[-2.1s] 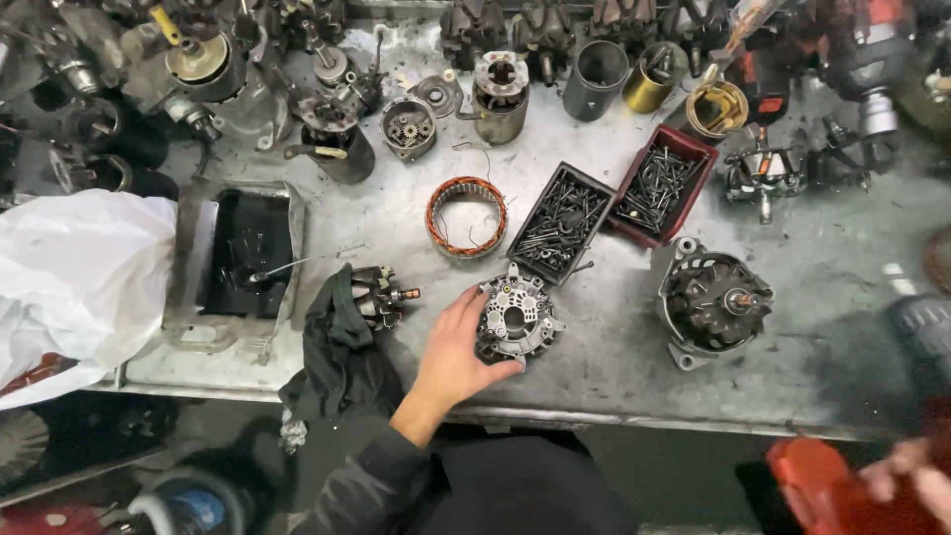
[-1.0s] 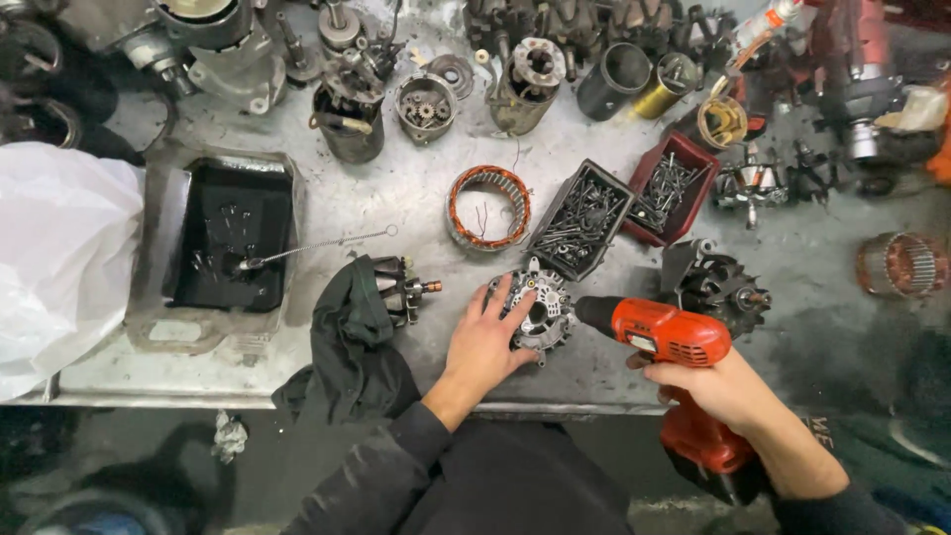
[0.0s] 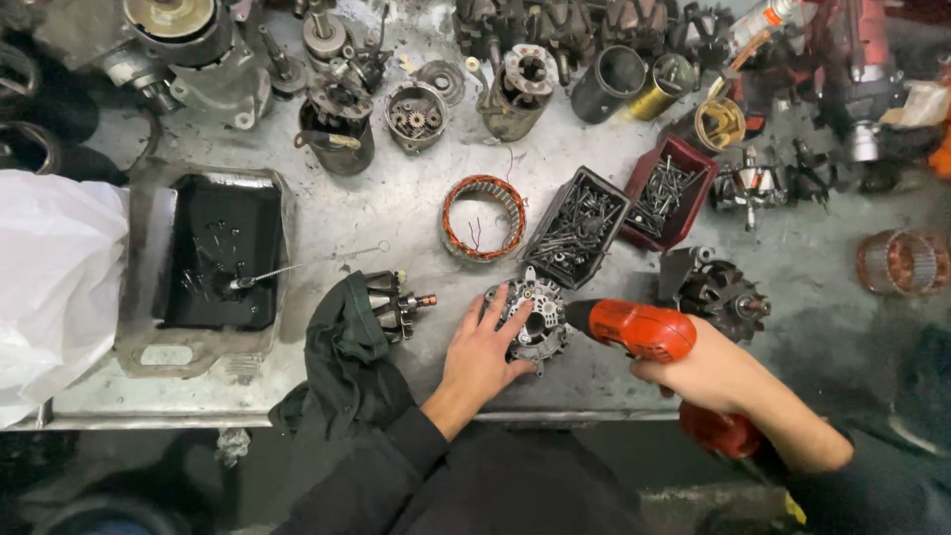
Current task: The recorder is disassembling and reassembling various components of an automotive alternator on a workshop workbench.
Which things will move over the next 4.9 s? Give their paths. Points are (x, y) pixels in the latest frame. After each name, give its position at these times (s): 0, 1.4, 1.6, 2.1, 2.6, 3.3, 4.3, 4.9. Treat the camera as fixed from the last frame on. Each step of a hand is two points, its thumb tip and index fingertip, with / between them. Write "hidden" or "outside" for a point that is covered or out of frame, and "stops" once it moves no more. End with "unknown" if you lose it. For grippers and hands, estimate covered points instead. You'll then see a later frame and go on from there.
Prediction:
orange cordless drill: (657, 345) (638, 318) (633, 320) (603, 362) (587, 359) (590, 352) (580, 363) (576, 362)
left hand: (530, 372)/(529, 305) (528, 368)/(527, 301) (527, 371)/(526, 306) (506, 386)/(510, 329) (503, 376)/(501, 326) (501, 377)/(499, 323) (498, 360)/(491, 325) (497, 362)/(483, 319)
right hand: (631, 370)/(629, 345) (626, 345)/(637, 336) (626, 352)/(634, 345) (575, 401)/(554, 363) (559, 396)/(538, 356) (566, 393)/(546, 357) (564, 401)/(549, 370) (565, 401)/(557, 383)

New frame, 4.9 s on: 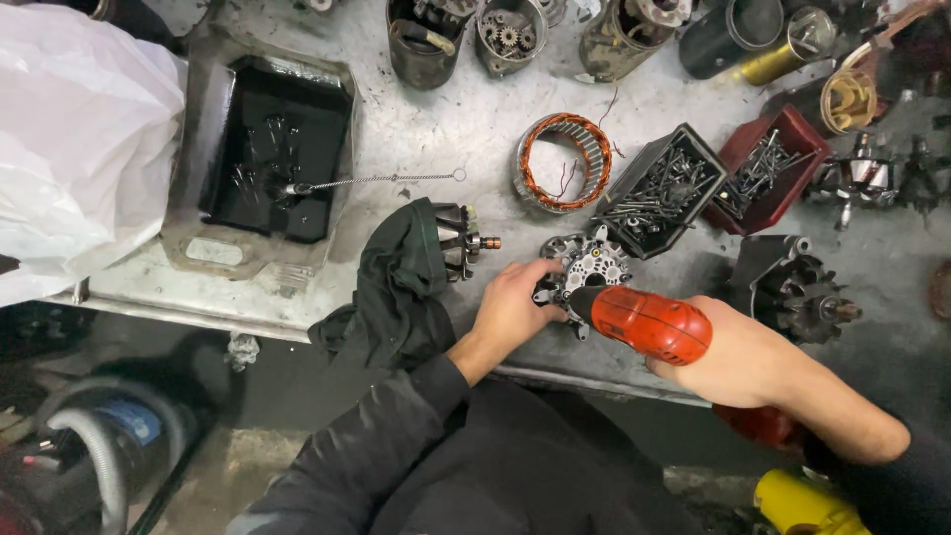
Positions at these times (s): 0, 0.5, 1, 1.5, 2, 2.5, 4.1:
orange cordless drill: (666, 333) (661, 331) (663, 329) (654, 336) outside outside outside
left hand: (563, 317)/(558, 270) (560, 317)/(555, 269) (560, 317)/(556, 270) (570, 312)/(569, 267) (590, 314)/(596, 276) (541, 287)/(534, 278) outside
right hand: (646, 370)/(638, 350) (642, 367)/(655, 353) (642, 367)/(653, 353) (654, 362)/(648, 337) outside outside outside

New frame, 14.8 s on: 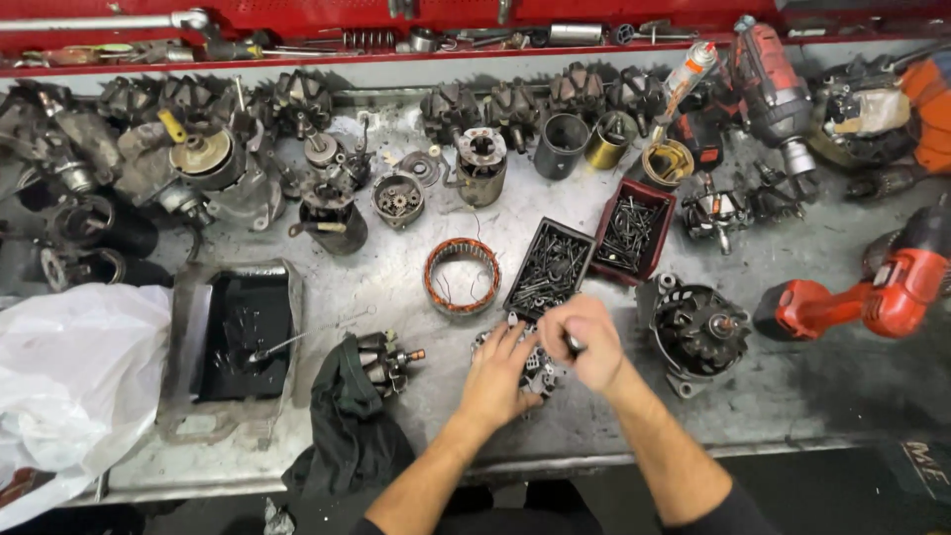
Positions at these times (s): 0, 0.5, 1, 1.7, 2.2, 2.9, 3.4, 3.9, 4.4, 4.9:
brown-handled screwdriver: (569, 343) (561, 337) (575, 347) (561, 359) (527, 372) (505, 392) (486, 392) (505, 388) (522, 384) hidden
left hand: (538, 405)/(536, 334) (535, 406)/(534, 337) (534, 404)/(535, 342) (508, 419)/(504, 363) (496, 430)/(493, 375) (494, 424)/(490, 368) (499, 413)/(496, 377) (498, 415)/(491, 361) (495, 420)/(494, 359) (509, 426)/(503, 362)
right hand: (570, 334)/(571, 360) (569, 309)/(567, 337) (607, 327)/(570, 357) (591, 331)/(558, 359) (546, 340)/(522, 367) (505, 390)/(513, 401) (497, 409)/(498, 395) (489, 402)/(506, 411) (538, 352)/(516, 381) (484, 420)/(480, 434)

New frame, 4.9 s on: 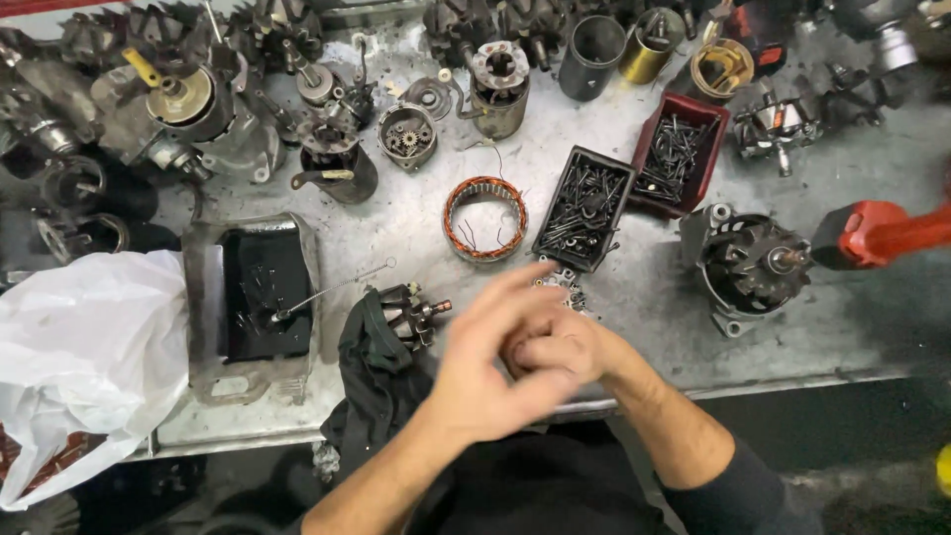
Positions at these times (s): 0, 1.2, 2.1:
left hand: (554, 358)/(544, 291) (602, 360)/(587, 328) (582, 349)/(568, 301)
right hand: (522, 352)/(518, 366) (524, 376)/(518, 381) (505, 345)/(504, 342)

